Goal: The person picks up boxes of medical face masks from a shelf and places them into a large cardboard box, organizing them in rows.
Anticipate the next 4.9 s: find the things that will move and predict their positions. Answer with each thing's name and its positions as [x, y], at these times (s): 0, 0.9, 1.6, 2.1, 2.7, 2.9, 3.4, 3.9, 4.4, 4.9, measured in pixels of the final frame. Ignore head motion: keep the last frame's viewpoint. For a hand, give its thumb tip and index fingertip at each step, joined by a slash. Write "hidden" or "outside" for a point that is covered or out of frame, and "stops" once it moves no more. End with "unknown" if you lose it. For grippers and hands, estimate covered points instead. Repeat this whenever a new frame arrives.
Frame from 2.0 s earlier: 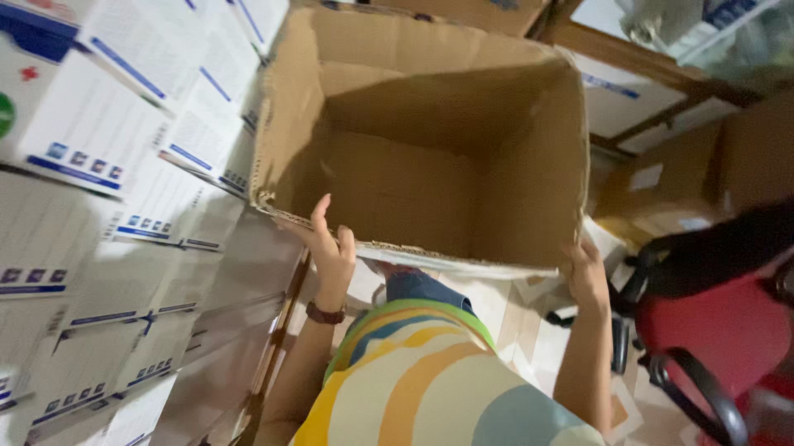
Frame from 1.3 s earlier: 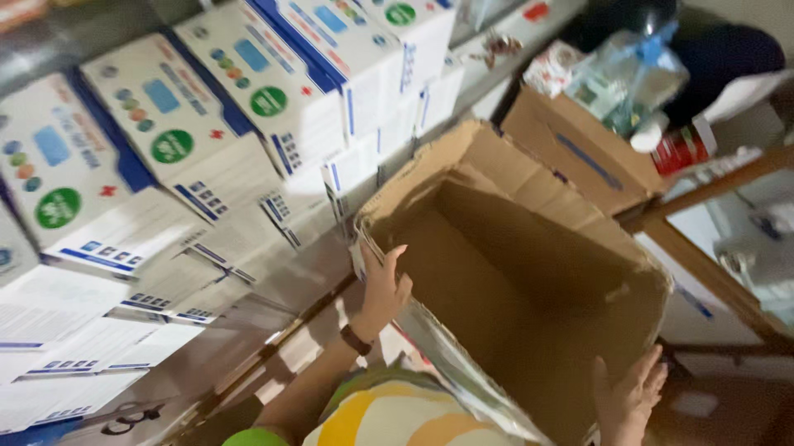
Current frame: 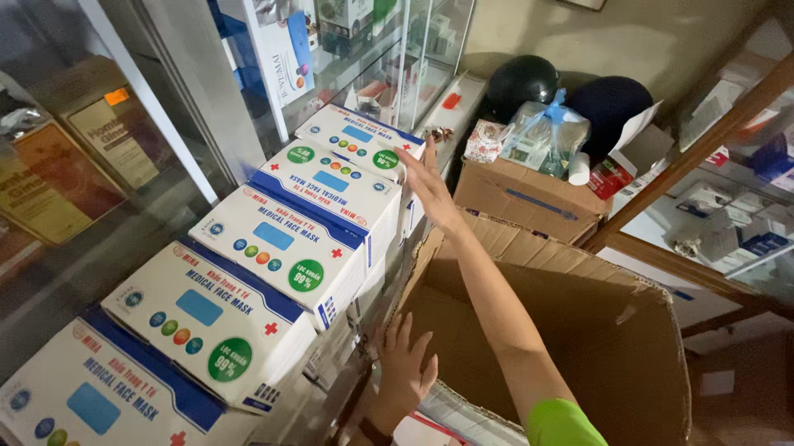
large open cardboard box: [540, 341] [542, 339] [541, 355] [541, 355] [541, 355] [541, 355] [543, 291] [522, 288] stops
white and blue face mask box: [360, 139] [361, 141] [497, 180] [515, 260] [516, 268] [535, 282] [509, 324] [453, 309] [435, 289] [438, 293]
left hand: [433, 356]/[426, 333] [433, 353]/[426, 332] [448, 289]/[428, 255] [457, 279]/[485, 269] [471, 284]/[496, 276] [488, 299]/[488, 279] [415, 309]/[396, 276] [394, 325]/[381, 286] [394, 335]/[375, 296] [399, 332]/[383, 291]
right hand: [409, 174]/[399, 151] [396, 193]/[399, 150] [512, 262]/[540, 220] [546, 346]/[570, 307] [532, 333]/[565, 260] [557, 331]/[581, 266] [518, 354]/[512, 306] [461, 332]/[447, 296] [441, 310]/[444, 273] [436, 311]/[459, 278]

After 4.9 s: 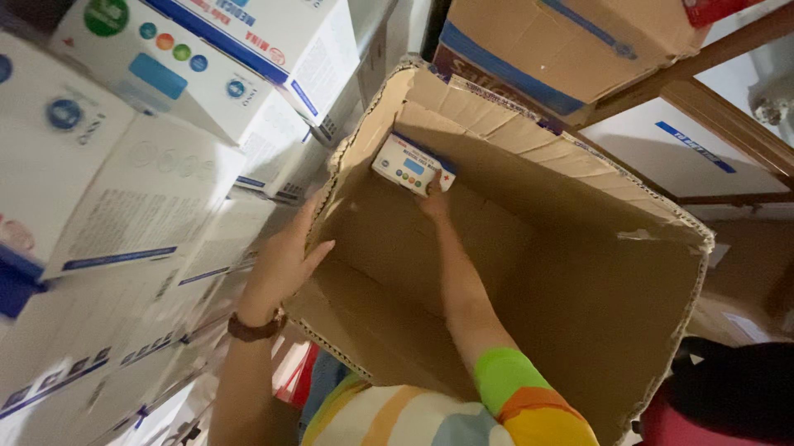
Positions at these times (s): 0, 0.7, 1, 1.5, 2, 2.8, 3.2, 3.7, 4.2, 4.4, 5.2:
large open cardboard box: [490, 254] [495, 319] [498, 333] [501, 363] outside outside outside [506, 286] [489, 256] [484, 252] [462, 285]
white and blue face mask box: [134, 72] [134, 72] [134, 72] [139, 58] [163, 61] [375, 230] [380, 211] [424, 224] [384, 198] [382, 201] [372, 211]
left hand: [331, 242]/[315, 187] [358, 226]/[344, 185] [363, 236]/[355, 197] [361, 236]/[360, 203] [335, 221]/[332, 182] [331, 258]/[363, 206] [359, 257]/[370, 211] [336, 240]/[324, 216] [322, 234]/[317, 213] stops
right hand: [405, 189]/[444, 153] [403, 196]/[401, 176] [329, 203]/[326, 167] [211, 221]/[196, 109] [245, 205]/[239, 121] [423, 351]/[456, 284] [427, 314]/[464, 215] [446, 251]/[446, 188] [401, 237]/[389, 193] [395, 224]/[379, 190] [387, 234]/[390, 192]

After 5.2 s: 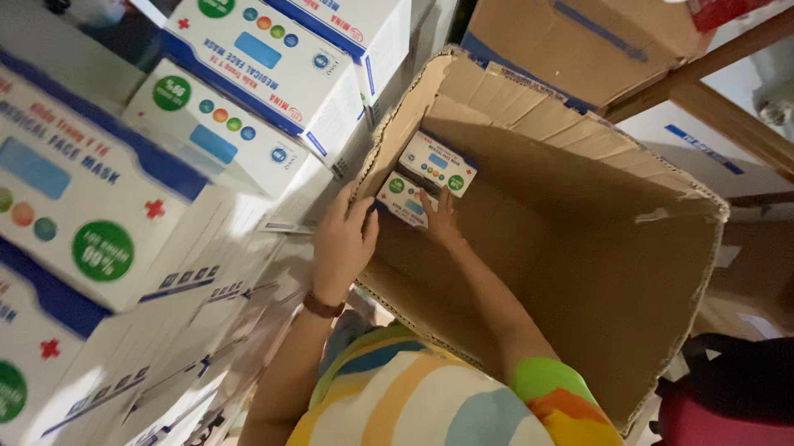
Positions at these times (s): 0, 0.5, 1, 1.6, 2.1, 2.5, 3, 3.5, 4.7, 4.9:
large open cardboard box: [527, 235] [552, 309] [558, 339] [580, 342] [604, 371] [604, 371] [604, 371] [604, 371] [549, 225] [552, 225]
white and blue face mask box: [407, 201] [423, 212] stops
white and blue face mask box: [354, 19] [354, 19] [354, 19] outside [522, 164] [502, 217] [577, 242] [572, 249] [421, 242] [406, 237]
left hand: [373, 212]/[370, 198] [389, 223]/[386, 211] [389, 222]/[387, 205] [390, 222]/[387, 208] [416, 200]/[397, 150] [423, 224]/[437, 186] [508, 318]/[487, 244] [547, 340]/[546, 269] [386, 221]/[381, 194] [386, 223]/[383, 197]
right hand: [415, 228]/[420, 187] [409, 240]/[400, 214] [411, 94]/[438, 24] [402, 76]/[427, 9] [494, 215]/[547, 158] [499, 305]/[553, 230] [574, 268]/[555, 205] [585, 219]/[534, 182] [404, 264]/[418, 220] [390, 262]/[397, 222]

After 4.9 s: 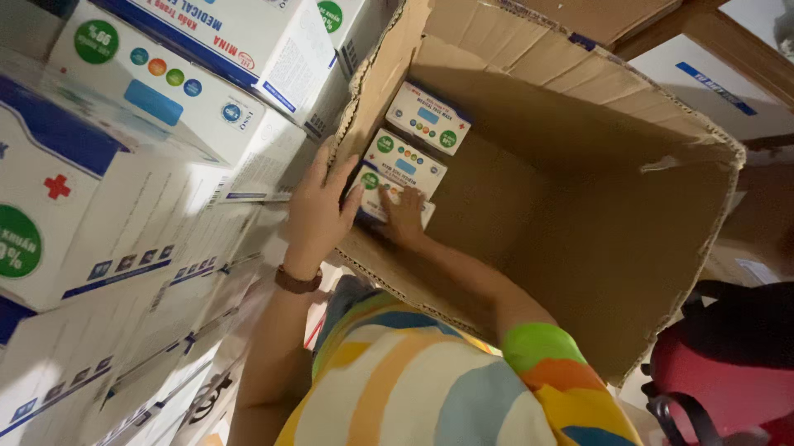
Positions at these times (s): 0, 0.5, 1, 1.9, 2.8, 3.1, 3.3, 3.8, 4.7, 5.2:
large open cardboard box: [527, 180] [533, 175] [537, 172] [536, 183] [533, 237] [525, 241] [528, 237] [530, 243] [539, 264] [539, 264]
white and blue face mask box: [230, 27] [230, 27] [230, 27] [230, 27] [230, 27] outside outside outside [531, 166] [579, 165]
left hand: [359, 186]/[353, 157] [359, 182]/[353, 156] [357, 180]/[350, 153] [356, 183]/[349, 155] [362, 182]/[362, 152] [361, 183]/[362, 154] [364, 183]/[362, 153] [368, 171]/[360, 141] [485, 232]/[411, 155] [433, 196]/[413, 130]
right hand: [375, 226]/[380, 184] [407, 215]/[427, 182] [399, 207]/[428, 177] [416, 186]/[428, 165] [304, 94]/[287, 34] [293, 67]/outside [286, 72]/outside [303, 54]/outside [552, 170]/[523, 119] [568, 183]/[608, 87]

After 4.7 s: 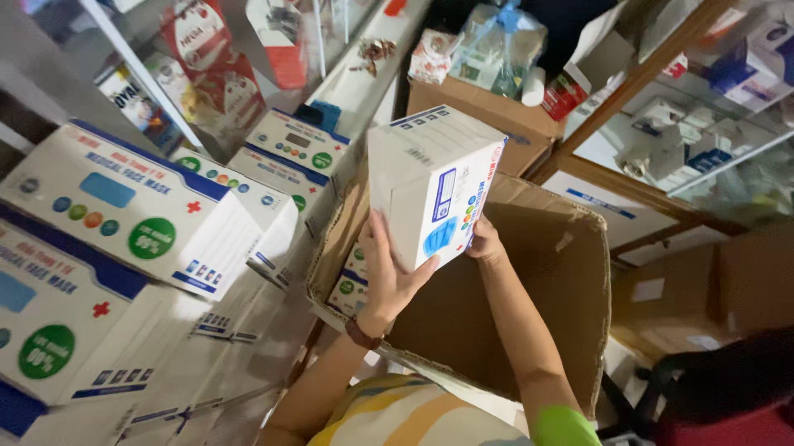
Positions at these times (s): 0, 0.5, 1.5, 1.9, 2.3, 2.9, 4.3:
large open cardboard box: [471, 285] [471, 285] [472, 210] [470, 210] [467, 210] [471, 229] [461, 247]
white and blue face mask box: [434, 186] [465, 199] [459, 238] [458, 237] [455, 235] [462, 240] [462, 240]
white and blue face mask box: [118, 204] [118, 204] hidden hidden hidden hidden [173, 184]
left hand: [434, 258]/[373, 208] [397, 255]/[374, 208] [357, 250]/[345, 222] [358, 247]/[344, 223] [356, 251]/[345, 225] [358, 260]/[347, 232] [322, 241]/[323, 208]
right hand: [476, 226]/[450, 201] [489, 232]/[491, 170] [463, 255]/[449, 230] [458, 260]/[448, 230] [457, 250]/[470, 232] [464, 256]/[468, 244] [248, 283]/[215, 207]

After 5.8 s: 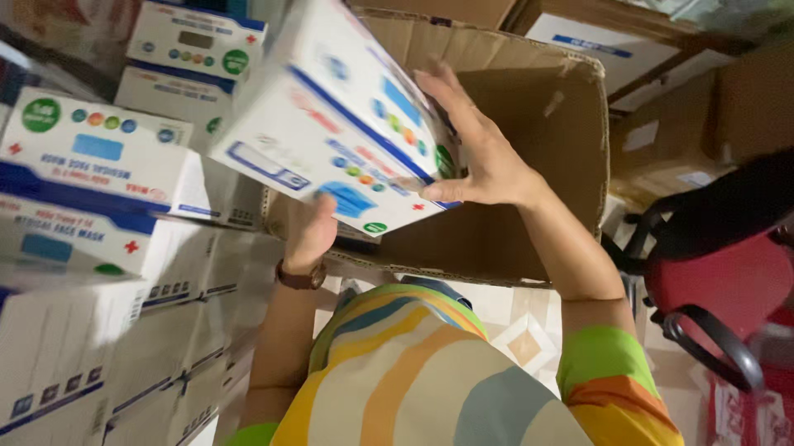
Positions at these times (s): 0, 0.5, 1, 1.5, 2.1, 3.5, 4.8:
large open cardboard box: [453, 149] [431, 124] [404, 102] [393, 98] [387, 105] [372, 134] [382, 195]
white and blue face mask box: [341, 124] [427, 127] [416, 181] [403, 172] [402, 180] [403, 192] [403, 192]
left hand: [333, 200]/[329, 161] [320, 179]/[302, 148] [303, 186]/[295, 164] [296, 190]/[288, 169] [287, 189]/[276, 168] [262, 195]/[265, 180] [199, 243]/[204, 211]
right hand: [424, 195]/[427, 84] [437, 175]/[426, 103] [425, 214]/[405, 173] [409, 203]/[384, 166] [381, 213]/[373, 181] [389, 202]/[383, 174] [74, 277]/outside

